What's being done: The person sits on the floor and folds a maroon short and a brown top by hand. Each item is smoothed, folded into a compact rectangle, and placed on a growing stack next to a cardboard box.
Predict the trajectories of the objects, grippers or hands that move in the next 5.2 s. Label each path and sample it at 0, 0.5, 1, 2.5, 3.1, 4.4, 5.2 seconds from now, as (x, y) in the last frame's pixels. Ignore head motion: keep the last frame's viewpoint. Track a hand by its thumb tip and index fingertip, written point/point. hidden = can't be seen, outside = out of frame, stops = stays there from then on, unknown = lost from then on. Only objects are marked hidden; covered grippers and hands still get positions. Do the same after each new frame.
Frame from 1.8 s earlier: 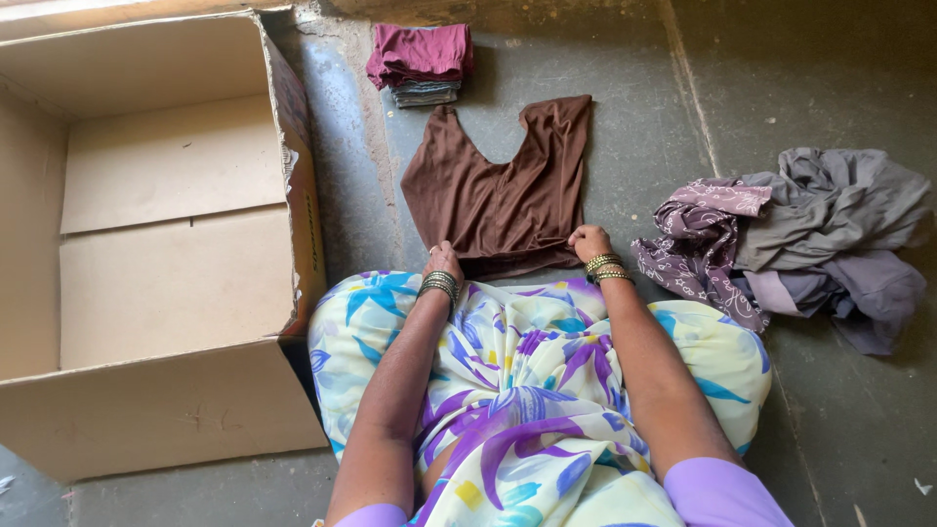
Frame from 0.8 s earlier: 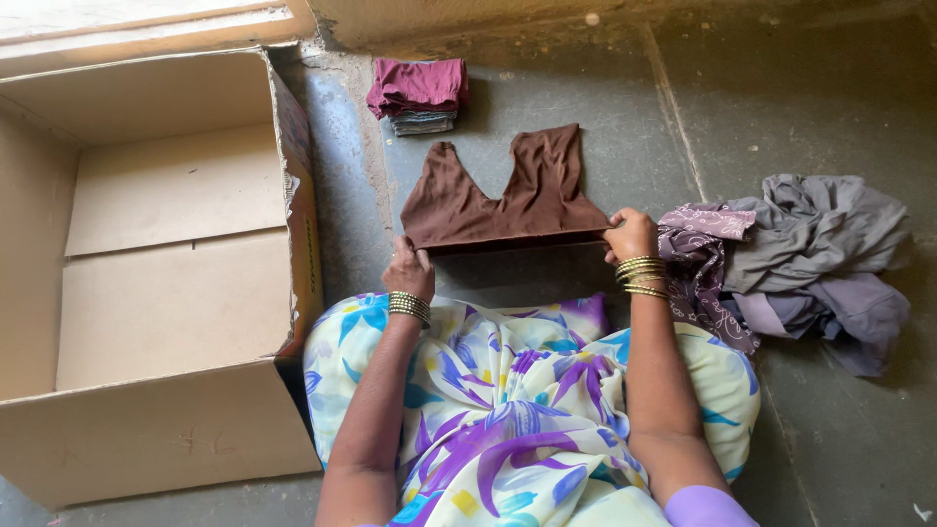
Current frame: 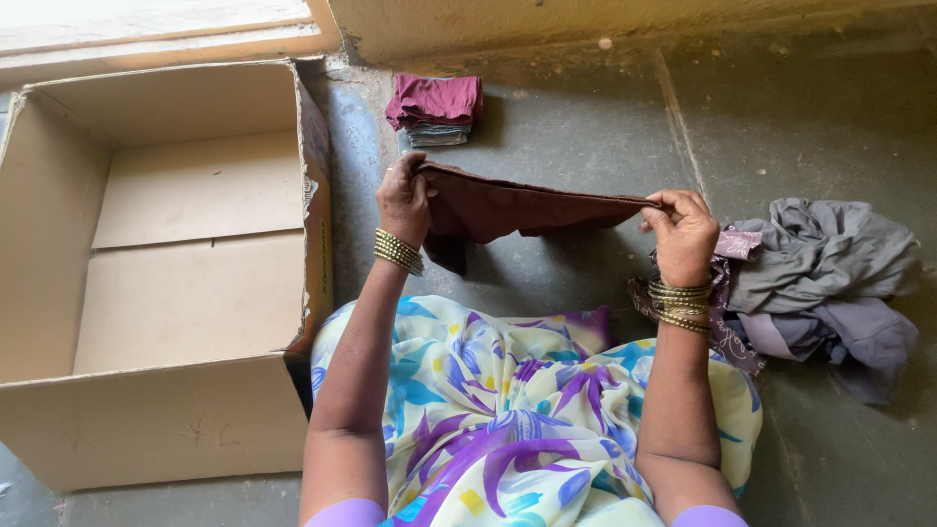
brown shorts: (520, 208) (441, 195) (494, 211) (522, 250) (522, 251) (533, 250) (525, 252)
left hand: (419, 171)/(423, 151) (312, 220)/(309, 217) (579, 291)/(581, 269) (470, 293)/(470, 280) (468, 299)/(469, 300) (510, 274)/(492, 270) (489, 260)/(483, 268)
right hand: (647, 208)/(653, 196) (521, 102)/(520, 91) (594, 161)/(607, 133) (598, 248)/(601, 246) (587, 232)/(600, 229) (596, 225)/(606, 236) (577, 241)/(599, 247)

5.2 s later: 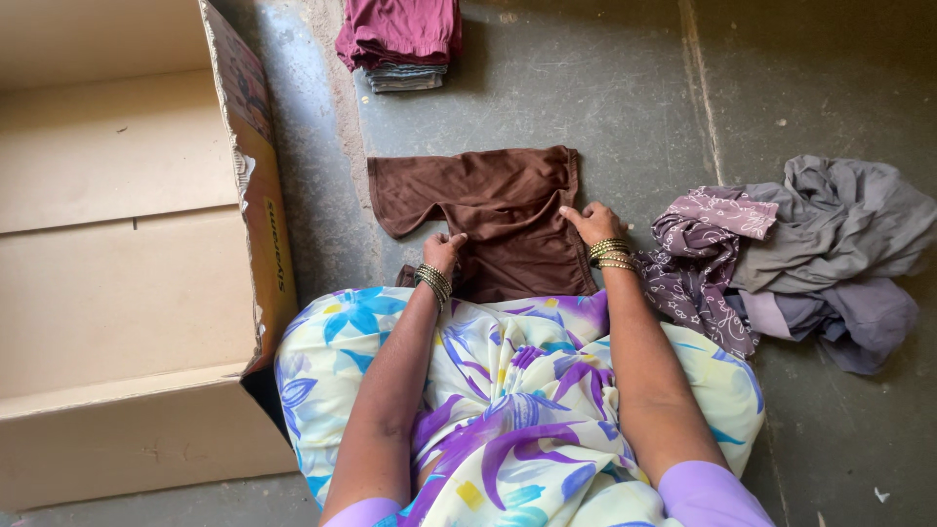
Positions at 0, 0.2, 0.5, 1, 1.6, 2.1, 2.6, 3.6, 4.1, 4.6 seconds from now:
brown shorts: (505, 224) (506, 224) (506, 220) (503, 173) (504, 183) (507, 190) (507, 190) (513, 206) (504, 205) (504, 205)
left hand: (464, 235)/(458, 243) (466, 232)/(457, 242) (464, 215)/(464, 213) (464, 202)/(453, 177) (469, 261)/(469, 238) (465, 272)/(465, 257) (409, 220)/(409, 217) (469, 253)/(467, 242) (481, 265)/(444, 213) (482, 274)/(442, 212)
right hand: (565, 212)/(588, 217) (552, 225)/(578, 218) (562, 216)/(581, 208) (596, 184)/(599, 162) (589, 188)/(599, 186) (584, 182)/(601, 172) (605, 196)/(611, 195) (545, 219)/(545, 203) (534, 232)/(569, 201) (527, 236)/(558, 203)

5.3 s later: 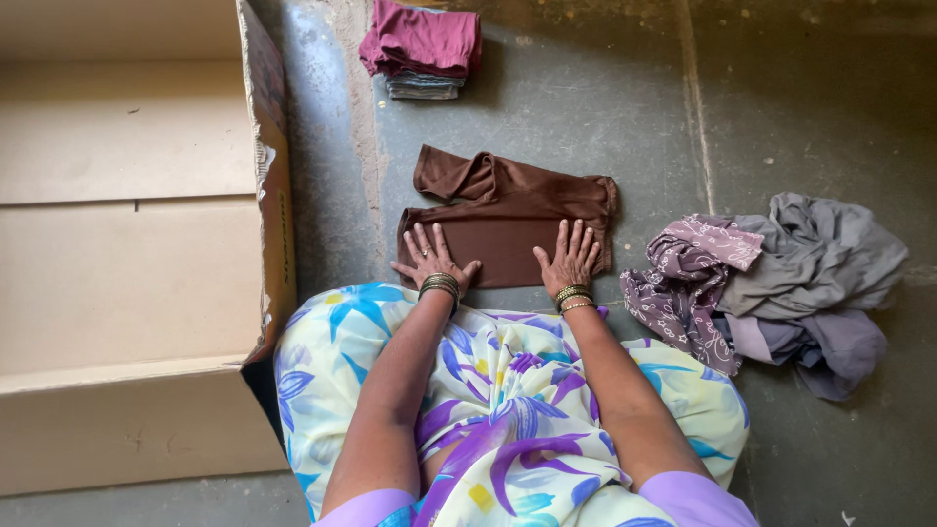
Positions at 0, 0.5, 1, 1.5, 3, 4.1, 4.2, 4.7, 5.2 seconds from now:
brown shorts: (509, 224) (513, 229) (508, 229) (509, 219) (510, 240) (509, 247) (505, 240) (504, 238) (508, 260)
left hand: (479, 263)/(433, 223) (490, 275)/(460, 229) (495, 275)/(461, 229) (489, 271)/(458, 252) (461, 265)/(452, 250) (427, 198)/(417, 194) (425, 193)/(416, 191) (422, 194)/(411, 172) (413, 242)/(410, 241)
right hand: (536, 248)/(566, 219) (561, 189)/(568, 174) (495, 182)/(503, 145) (508, 285)/(505, 271) (597, 257)/(605, 262) (614, 235)/(623, 227) (615, 231)/(626, 221) (616, 230)/(616, 208) (622, 241)/(621, 206)

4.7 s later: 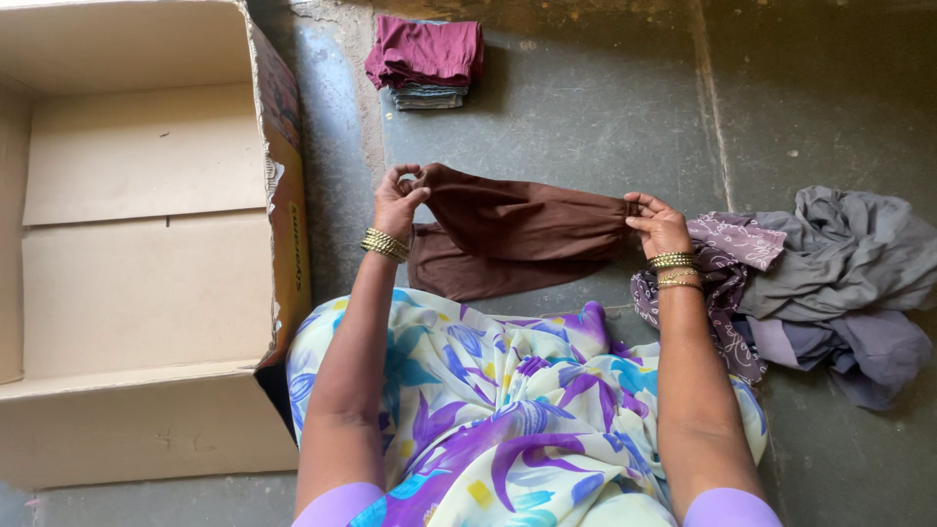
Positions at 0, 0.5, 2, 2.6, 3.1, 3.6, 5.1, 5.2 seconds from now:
brown shorts: (512, 230) (516, 253) (515, 275) (517, 267) (529, 215) (545, 186) (551, 199) (553, 196)
left hand: (429, 188)/(418, 167) (423, 236)/(421, 235) (462, 363)/(467, 349) (447, 320)/(450, 309) (442, 139)/(446, 125) (478, 261)/(485, 250) (472, 257)/(471, 243) (471, 260)/(470, 254)
right hand: (628, 220)/(628, 198) (633, 231)/(631, 194) (659, 246)/(655, 234) (669, 257)/(661, 250) (662, 170)/(660, 162) (604, 235)/(604, 230) (546, 245)/(544, 217) (544, 246)/(549, 214)

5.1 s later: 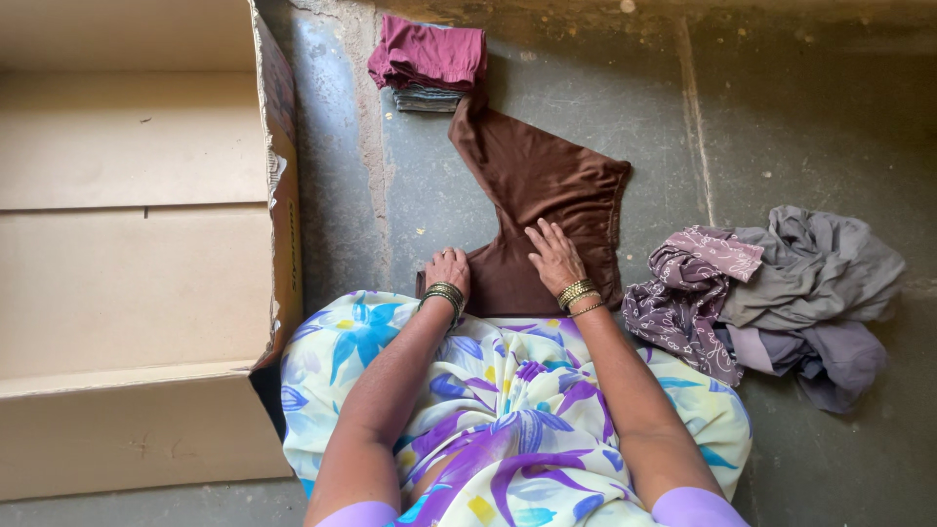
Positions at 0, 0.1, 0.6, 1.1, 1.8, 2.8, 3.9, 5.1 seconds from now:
brown shorts: (539, 212) (540, 209) (530, 205) (527, 204) (530, 208) (539, 223) (521, 236) (522, 234)
left hand: (458, 267)/(457, 253) (456, 270)/(455, 264) (466, 310)/(466, 295) (482, 263)/(488, 247) (491, 264)/(497, 254) (505, 271)/(508, 266) (448, 224)/(446, 228) (430, 227)/(415, 215)
right hand: (531, 257)/(530, 230) (529, 258)/(534, 227) (516, 244)/(522, 217) (523, 236)/(536, 207) (528, 194)/(528, 177) (551, 177)/(553, 178) (521, 200)/(523, 197) (580, 164)/(580, 160)

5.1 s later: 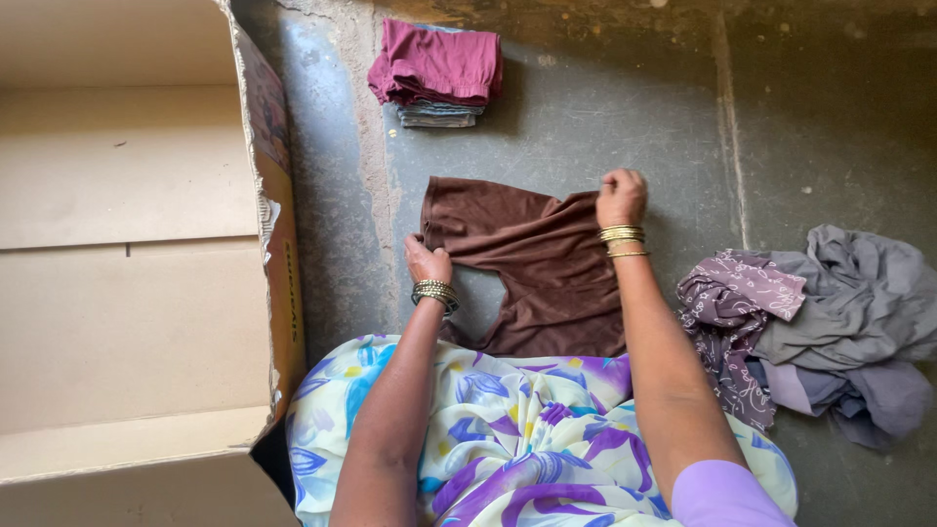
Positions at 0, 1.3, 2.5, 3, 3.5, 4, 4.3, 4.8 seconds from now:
brown shorts: (539, 263) (534, 250) (530, 243) (541, 254) (539, 258) (539, 264) (533, 264) (531, 263)
left hand: (435, 251)/(419, 237) (476, 217)/(475, 173) (421, 231)/(410, 223) (420, 206)/(415, 199) (408, 219)/(395, 224) (435, 252)/(409, 248) (429, 250)/(415, 240) (446, 262)/(421, 256)
right hand: (608, 184)/(609, 180) (538, 208)/(559, 172) (557, 251)/(580, 224) (556, 255)/(580, 230) (555, 256)/(579, 230) (558, 263)/(582, 237) (559, 270)/(583, 244) (562, 256)/(571, 251)

